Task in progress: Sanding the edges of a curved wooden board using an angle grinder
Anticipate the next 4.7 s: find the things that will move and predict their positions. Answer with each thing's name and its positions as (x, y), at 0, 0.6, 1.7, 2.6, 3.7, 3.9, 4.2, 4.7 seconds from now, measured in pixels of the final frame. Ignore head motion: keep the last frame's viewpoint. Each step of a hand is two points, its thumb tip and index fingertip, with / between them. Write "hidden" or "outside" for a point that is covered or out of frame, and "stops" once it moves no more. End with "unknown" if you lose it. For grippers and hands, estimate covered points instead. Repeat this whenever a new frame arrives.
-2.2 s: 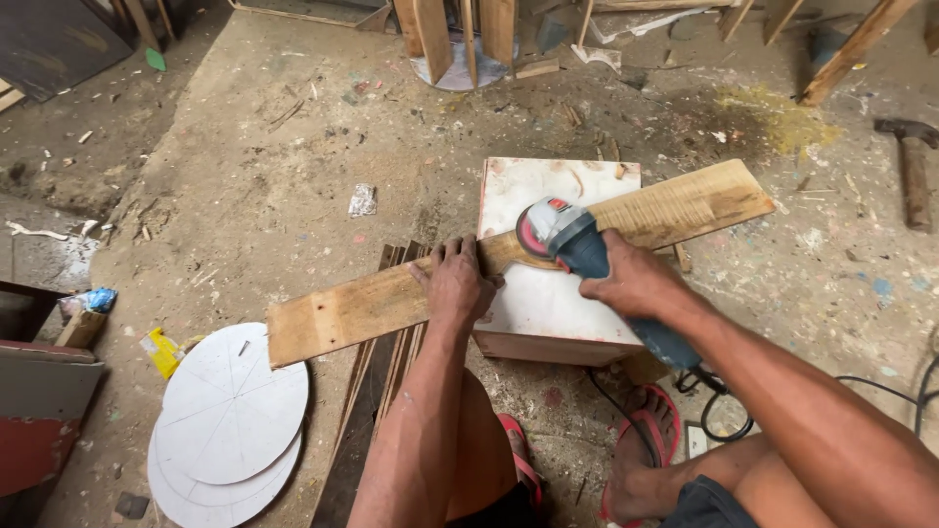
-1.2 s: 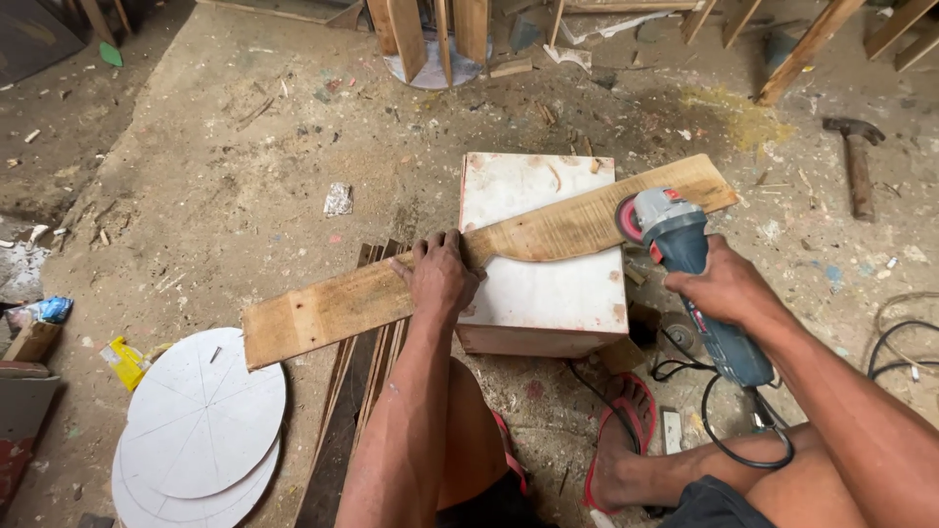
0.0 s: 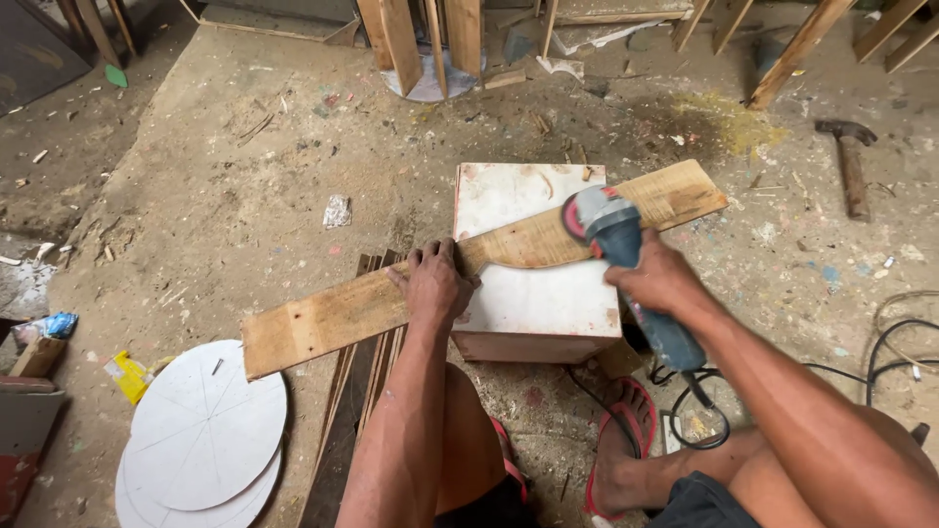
blue angle grinder: (631, 265) (568, 293) (569, 304) (641, 285) (678, 270) (715, 261) (674, 279) (657, 291)
left hand: (457, 283)/(453, 247) (456, 284)/(454, 248) (459, 283)/(452, 249) (450, 281)/(457, 242) (443, 263)/(463, 240) (450, 279)/(460, 242) stops
right hand: (593, 281)/(627, 255) (538, 306)/(568, 279) (545, 317)/(571, 290) (608, 299)/(643, 273) (651, 272)/(688, 254) (674, 265)/(717, 248) (647, 278)/(685, 260) (625, 297)/(658, 275)

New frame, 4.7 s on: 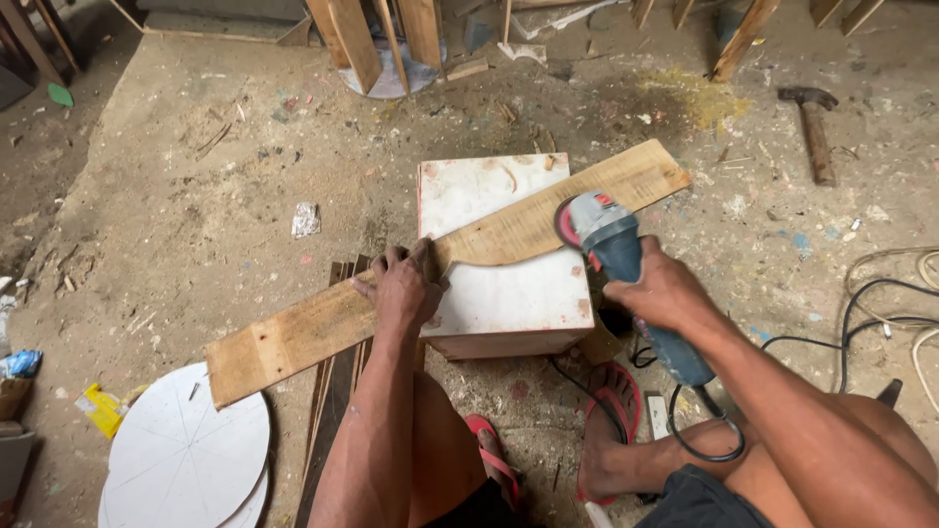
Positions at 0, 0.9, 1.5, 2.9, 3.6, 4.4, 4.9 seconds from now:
blue angle grinder: (631, 277) (737, 226) (736, 215) (694, 220) (724, 219) (662, 213) (623, 229)
right hand: (598, 287)/(632, 261) (714, 228)/(745, 217) (708, 216)/(741, 213) (662, 226)/(698, 211) (698, 220)/(734, 209) (625, 228)/(663, 202) (593, 243)/(629, 215)

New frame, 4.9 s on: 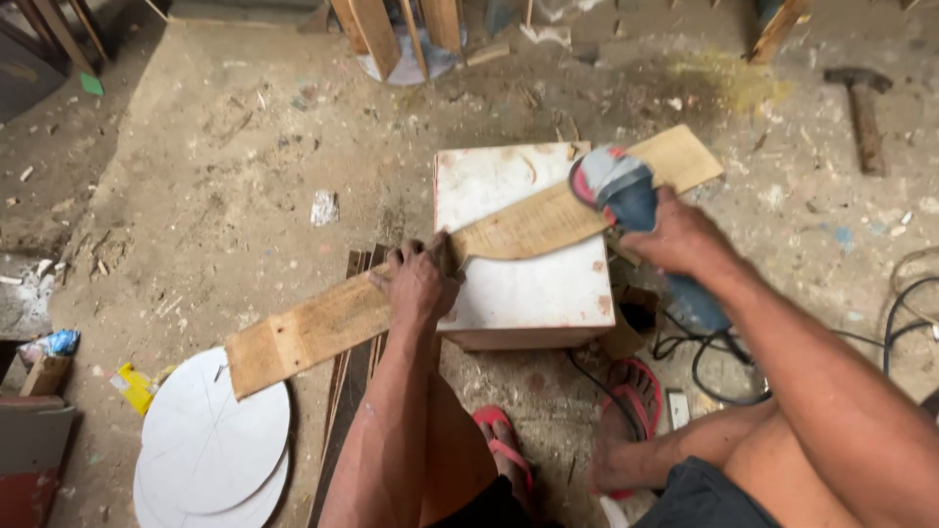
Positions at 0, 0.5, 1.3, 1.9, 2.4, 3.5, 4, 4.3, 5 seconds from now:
blue angle grinder: (647, 230) (673, 229) (715, 229) (699, 248) (631, 274) (732, 217) (602, 234) (695, 201) (662, 197)
left hand: (442, 281)/(448, 240) (439, 262)/(449, 240) (435, 288)/(441, 241) (440, 278)/(439, 238) (457, 281)/(443, 239) (449, 275)/(446, 232) (438, 265)/(447, 246) (436, 266)/(449, 240) (432, 271)/(447, 241)
right hand: (615, 243)/(654, 215) (639, 246)/(676, 217) (676, 237)/(717, 219) (666, 253)/(707, 232) (609, 281)/(645, 246) (704, 220)/(737, 207) (578, 247)/(609, 218) (657, 207)/(701, 187) (627, 209)/(669, 185)

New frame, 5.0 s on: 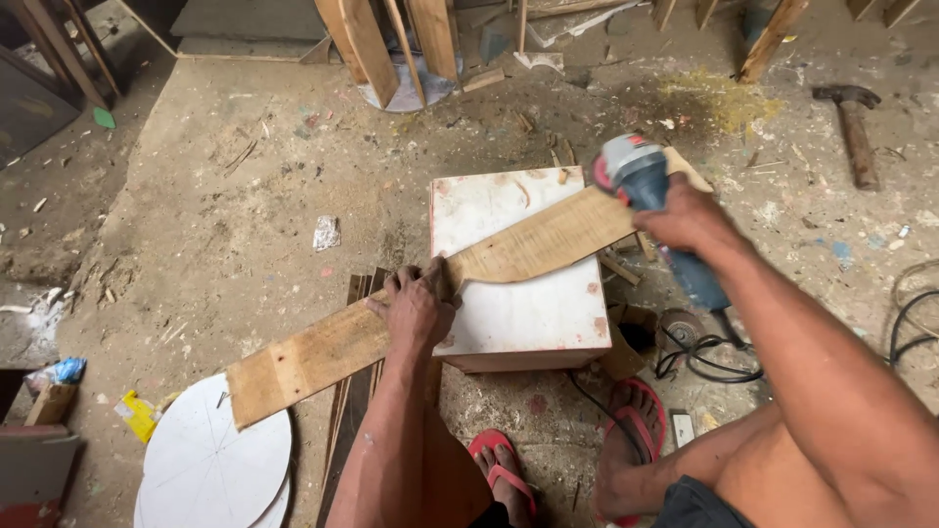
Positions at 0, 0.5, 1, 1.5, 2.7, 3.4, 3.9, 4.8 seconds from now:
blue angle grinder: (660, 214) (695, 227) (741, 237) (745, 243) (651, 264) (601, 273) (599, 290) (562, 321)
long curved wooden board: (465, 267) (466, 269) (467, 268) (466, 264) (592, 234) (573, 234) stops
left hand: (433, 293)/(448, 263) (443, 304)/(444, 256) (443, 296)/(445, 254) (444, 289)/(442, 254) (373, 300)/(354, 296) (374, 314)/(364, 315) (374, 316)/(358, 312) (374, 316)/(355, 312)
right hand: (625, 228)/(668, 202) (673, 236)/(697, 211) (711, 242)/(745, 225) (714, 248)/(745, 229) (615, 271)/(655, 244) (571, 286)/(603, 254) (566, 309)/(603, 274) (540, 343)/(568, 305)

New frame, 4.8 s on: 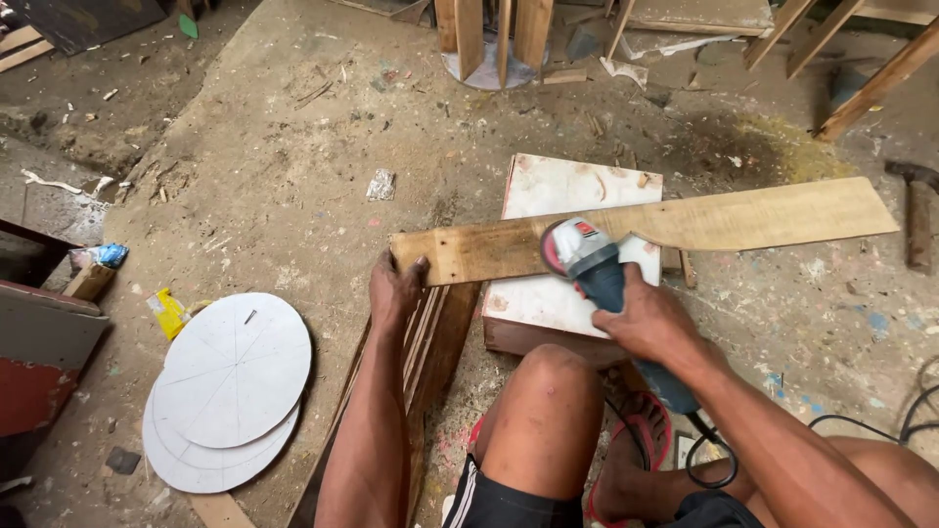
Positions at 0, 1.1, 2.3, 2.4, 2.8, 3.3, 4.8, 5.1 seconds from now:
blue angle grinder: (613, 301) (628, 277) (560, 277) (566, 270) (578, 265) (615, 260) (701, 257) (652, 273)
right hand: (589, 316)/(619, 288) (599, 289)/(633, 260) (539, 287)/(571, 256) (545, 282)/(577, 252) (549, 274)/(585, 252) (582, 262)/(623, 244) (658, 261)/(703, 244) (625, 288)/(667, 258)

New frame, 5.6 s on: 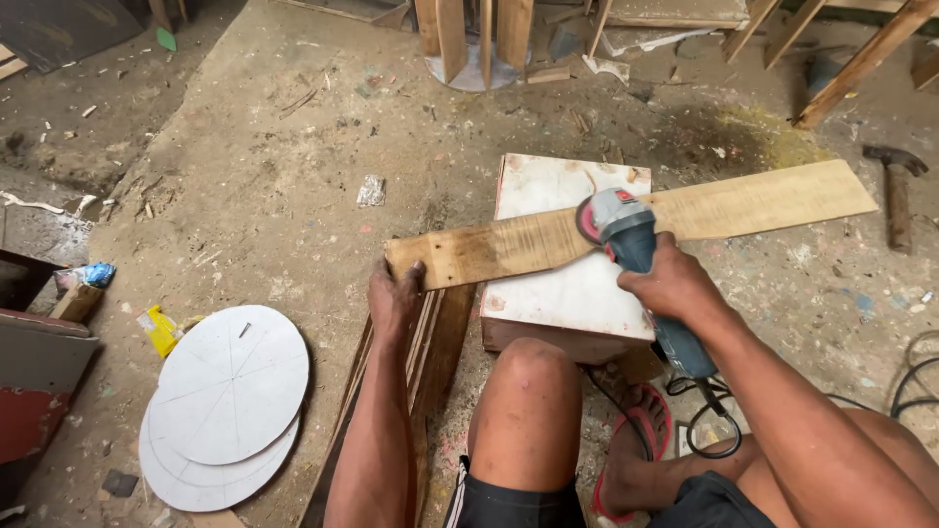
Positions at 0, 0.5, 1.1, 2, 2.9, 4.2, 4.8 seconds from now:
blue angle grinder: (644, 270) (582, 292) (579, 299) (592, 293) (694, 286) (567, 250) (555, 245)
long curved wooden board: (622, 220) (639, 201) (661, 188) (660, 177) (679, 188) (663, 180) (664, 180)
left hand: (420, 267)/(401, 265) (438, 265)/(422, 260) (462, 269)/(457, 259) (452, 264)/(452, 256) (458, 265)/(455, 259) stops
right hand: (610, 282)/(644, 258) (557, 306)/(586, 278) (562, 311)/(591, 279) (573, 306)/(601, 278) (653, 297)/(693, 276) (535, 259)/(575, 233) (526, 253)/(567, 225)

